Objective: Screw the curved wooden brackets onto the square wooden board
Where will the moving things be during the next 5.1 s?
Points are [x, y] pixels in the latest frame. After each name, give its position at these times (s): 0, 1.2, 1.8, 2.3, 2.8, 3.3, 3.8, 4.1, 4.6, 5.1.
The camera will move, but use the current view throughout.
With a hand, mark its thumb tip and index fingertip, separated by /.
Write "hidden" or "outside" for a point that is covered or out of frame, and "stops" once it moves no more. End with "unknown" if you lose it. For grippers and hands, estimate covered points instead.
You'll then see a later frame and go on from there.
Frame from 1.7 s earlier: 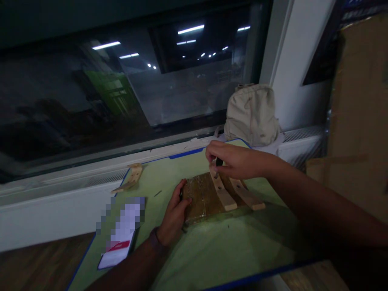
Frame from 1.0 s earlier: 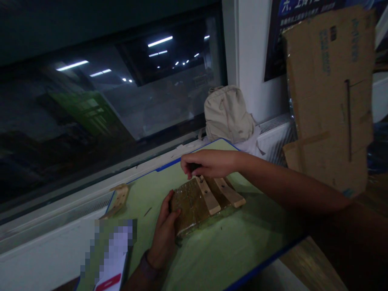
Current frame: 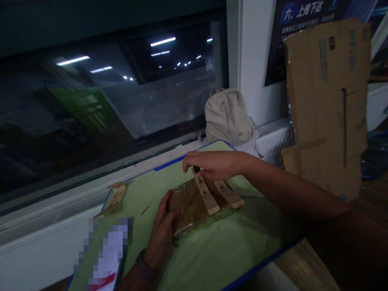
small black-handled screwdriver: [198, 171] [199, 170] [201, 172] [197, 167] [202, 165] [201, 162] [197, 164] [191, 172] [193, 168] [198, 167]
right hand: [197, 175]/[186, 176] [200, 173]/[192, 176] [203, 177]/[196, 181] [192, 173]/[192, 168] [192, 170]/[203, 165] [192, 166]/[202, 164] [187, 171]/[191, 164] [190, 170]/[175, 168] [191, 162]/[176, 161] [186, 168]/[193, 163]

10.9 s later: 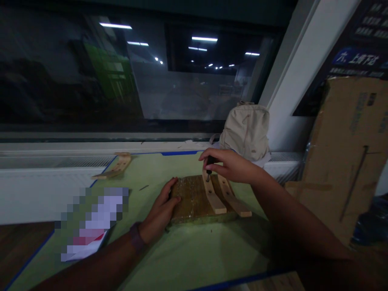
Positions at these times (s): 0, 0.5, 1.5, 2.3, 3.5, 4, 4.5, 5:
small black-handled screwdriver: [210, 165] [212, 165] [210, 164] [212, 164] [211, 165] [214, 166] stops
right hand: [205, 166]/[200, 164] [209, 167]/[198, 163] [210, 164]/[198, 164] [209, 164]/[207, 160] [201, 168]/[205, 163] [207, 164]/[210, 164] [208, 171]/[214, 168] [207, 170]/[211, 168]

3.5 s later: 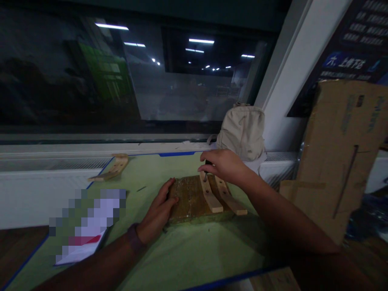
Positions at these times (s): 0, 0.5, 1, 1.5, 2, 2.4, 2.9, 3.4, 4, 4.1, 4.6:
right hand: [199, 169]/[202, 163] [204, 165]/[207, 164] [205, 171]/[211, 168] [204, 170]/[208, 168] [210, 172]/[207, 171] [206, 170]/[200, 163] [200, 171]/[203, 166] [201, 165]/[209, 163] [202, 167]/[212, 166] [203, 169]/[209, 164] [207, 169]/[210, 165]

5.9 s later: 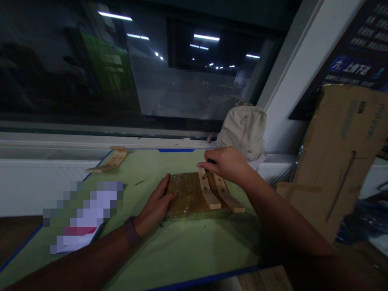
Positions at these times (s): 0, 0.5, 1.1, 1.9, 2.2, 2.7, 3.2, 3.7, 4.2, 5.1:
right hand: [199, 164]/[208, 164] [201, 161]/[201, 156] [201, 159]/[201, 154] [203, 159]/[196, 155] [200, 162]/[196, 157] [204, 160]/[198, 158] [207, 165]/[198, 161] [207, 165]/[206, 161] [202, 164]/[201, 159] [202, 156]/[206, 152]

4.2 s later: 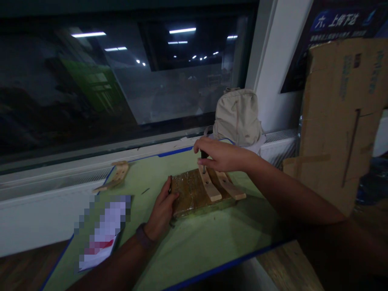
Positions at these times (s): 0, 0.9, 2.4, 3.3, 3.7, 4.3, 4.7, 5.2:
right hand: [198, 160]/[195, 156] [196, 153]/[200, 148] [198, 162]/[192, 157] [199, 156]/[195, 153] [195, 155]/[202, 154] [194, 160]/[192, 151] [195, 158]/[197, 153] [205, 165]/[201, 164]

